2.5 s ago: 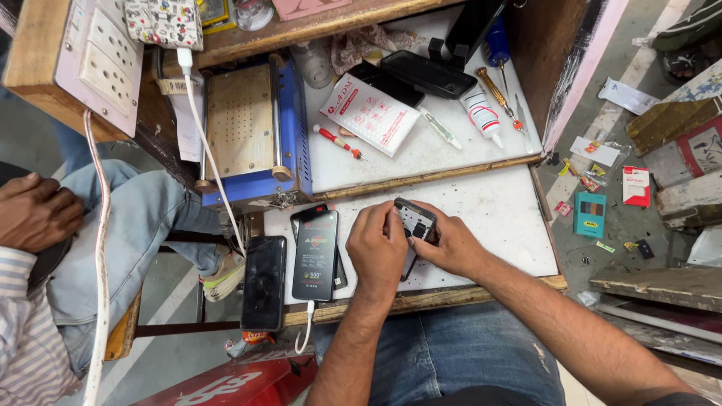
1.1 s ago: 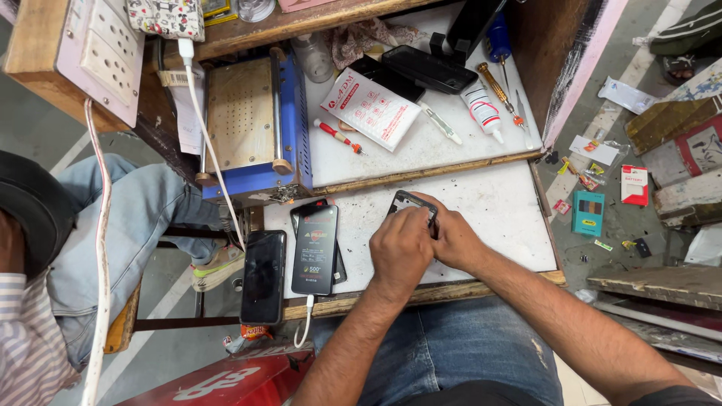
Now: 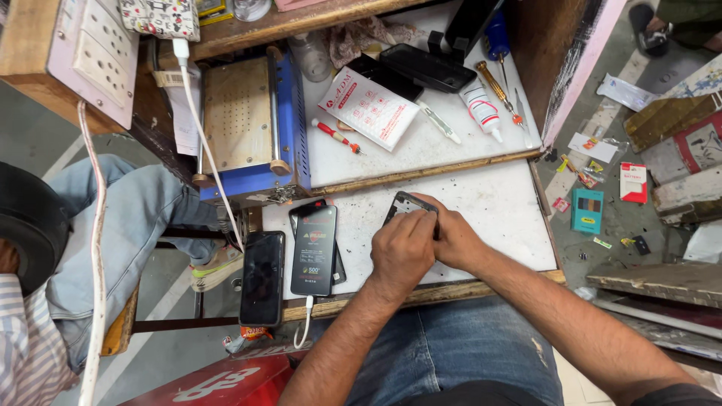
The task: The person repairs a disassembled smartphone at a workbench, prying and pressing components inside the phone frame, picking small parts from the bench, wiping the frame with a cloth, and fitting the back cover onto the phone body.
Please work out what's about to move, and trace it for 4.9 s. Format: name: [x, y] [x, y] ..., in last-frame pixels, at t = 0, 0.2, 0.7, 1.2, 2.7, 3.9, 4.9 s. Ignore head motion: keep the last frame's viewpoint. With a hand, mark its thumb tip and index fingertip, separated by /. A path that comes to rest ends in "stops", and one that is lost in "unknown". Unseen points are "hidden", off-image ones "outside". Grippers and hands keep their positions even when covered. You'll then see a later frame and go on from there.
disassembled phone frame: [411, 209] [412, 209] [415, 210] [409, 208] [413, 237] [421, 241] [425, 243]
left hand: [423, 221]/[428, 210] [417, 218]/[420, 209] [418, 224]/[424, 214] [427, 226]/[430, 217] [408, 256]/[402, 248] [421, 273]/[419, 266] [423, 271]/[421, 265]
right hand: [417, 240]/[410, 193] [414, 238]/[411, 193] [416, 241]/[411, 194] [417, 243]/[410, 193] [442, 221]/[428, 209] [444, 226]/[447, 212] [453, 227]/[452, 214]

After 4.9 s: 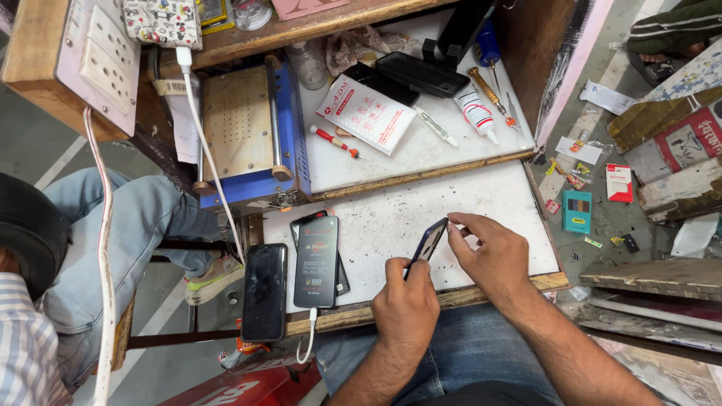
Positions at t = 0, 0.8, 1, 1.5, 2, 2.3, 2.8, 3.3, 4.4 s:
disassembled phone frame: [426, 245] [422, 235] [421, 234] [409, 240] [417, 244] [407, 242] [415, 249] [415, 249] [401, 233]
left hand: [425, 273]/[423, 267] [421, 259]/[420, 259] [422, 257]/[418, 257] [410, 262]/[406, 258] [417, 269]/[413, 265] [404, 254]/[404, 252] [402, 211]/[399, 206] [411, 221]/[412, 214] [415, 250]/[419, 241]
right hand: [453, 229]/[452, 215] [442, 215]/[454, 217] [442, 224]/[453, 224] [450, 233]/[449, 222] [440, 229]/[434, 219] [415, 242]/[407, 220] [416, 245]/[408, 217] [420, 247]/[411, 213] [424, 261]/[407, 205]

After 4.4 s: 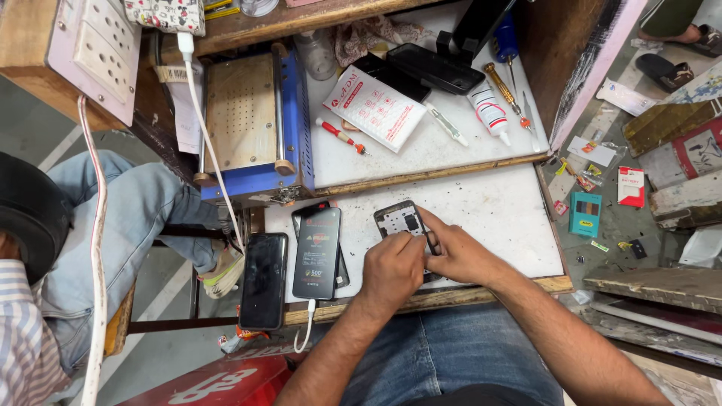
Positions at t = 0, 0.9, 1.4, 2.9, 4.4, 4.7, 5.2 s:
disassembled phone frame: [405, 231] [445, 228] [439, 211] [444, 207] [429, 225] stops
left hand: [419, 250]/[423, 242] [428, 197]/[430, 189] [463, 252]/[466, 247] [395, 267]/[397, 270] [410, 200]/[407, 189] stops
right hand: [427, 260]/[412, 202] [455, 203]/[423, 216] [460, 196]/[421, 205] [455, 197]/[450, 184] [430, 231]/[417, 213] [426, 236]/[415, 218] [425, 241]/[413, 218]

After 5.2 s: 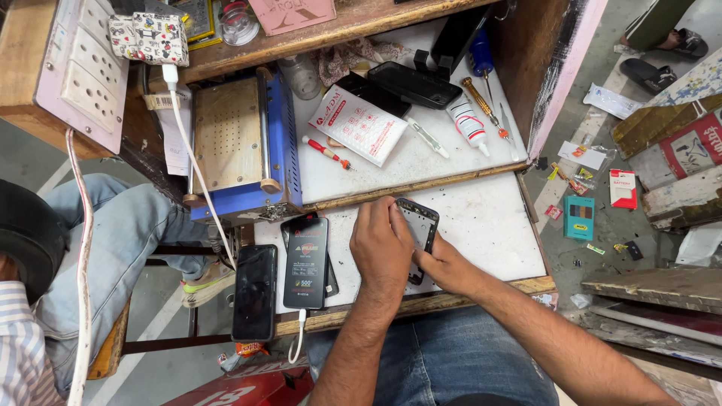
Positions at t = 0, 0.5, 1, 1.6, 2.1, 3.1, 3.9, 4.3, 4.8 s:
disassembled phone frame: [417, 232] [418, 233] [423, 224] [421, 216] [421, 215] [420, 219] [420, 214] [417, 213] [422, 225]
left hand: [394, 207]/[391, 199] [396, 208]/[391, 201] [412, 212]/[412, 207] [430, 227]/[433, 216] [426, 221]/[428, 211] [421, 226]/[426, 218] [428, 221]/[429, 218] [425, 222]/[426, 217] [413, 221]/[414, 213]

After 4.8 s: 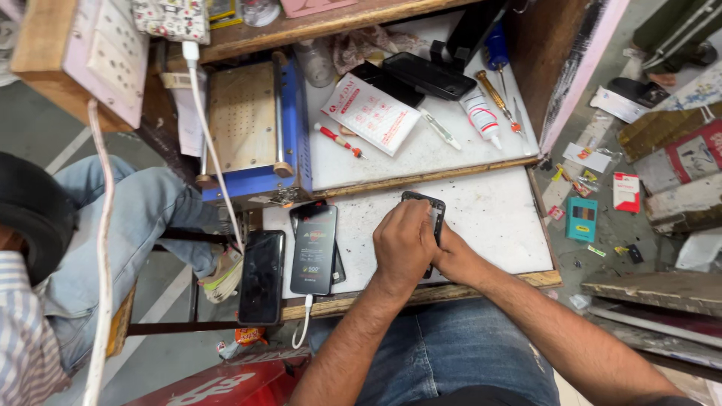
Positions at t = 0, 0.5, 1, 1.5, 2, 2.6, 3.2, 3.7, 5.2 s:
disassembled phone frame: [429, 219] [429, 217] [425, 207] [424, 204] [425, 228] [451, 201] [436, 202] [439, 198] [457, 191]
stained patterned cloth: [367, 45] [367, 45] [367, 45] [367, 45] [367, 45] [367, 45] [367, 45] [390, 38] [478, 245]
left hand: [422, 212]/[424, 204] [427, 211]/[428, 207] [434, 218]/[436, 208] [431, 219]/[433, 215] [433, 226]/[433, 217] [384, 240]/[382, 239] [384, 81]/[366, 59] outside [463, 238]/[463, 229]
right hand: [421, 243]/[413, 226] [426, 249]/[414, 224] [430, 251]/[416, 228] [421, 247]/[415, 224] [426, 247]/[416, 225] [457, 216]/[453, 188] [427, 189]/[425, 180] [457, 161]/[427, 144] [486, 155]/[449, 139]

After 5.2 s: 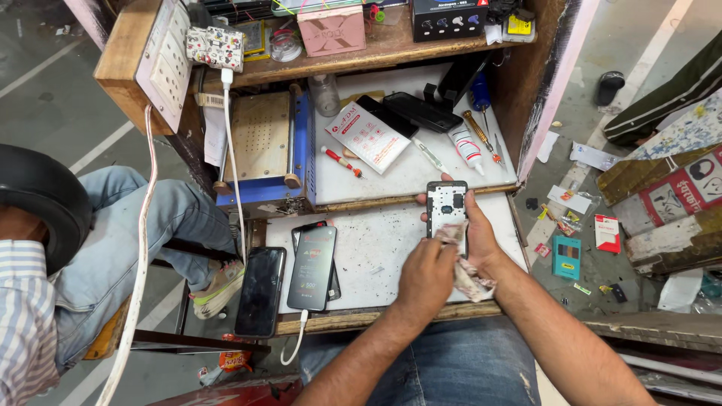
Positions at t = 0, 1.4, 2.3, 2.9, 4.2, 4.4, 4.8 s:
disassembled phone frame: [447, 215] [450, 226] [462, 221] [456, 226] [445, 236] [444, 236] [442, 242]
stained patterned cloth: [465, 264] [447, 276] [436, 272] [446, 285] [382, 90] stops
left hand: [452, 258]/[452, 250] [432, 261]/[432, 254] [423, 259]/[429, 244] [437, 277]/[442, 264] [389, 283]/[383, 282] [387, 283]/[381, 279] [379, 284]/[377, 278]
right hand: [472, 184]/[441, 170] [471, 206]/[447, 185] [492, 197]/[468, 177] [486, 197]/[457, 179] [468, 201]/[433, 194] [467, 202]/[432, 196] [447, 218]/[429, 202]

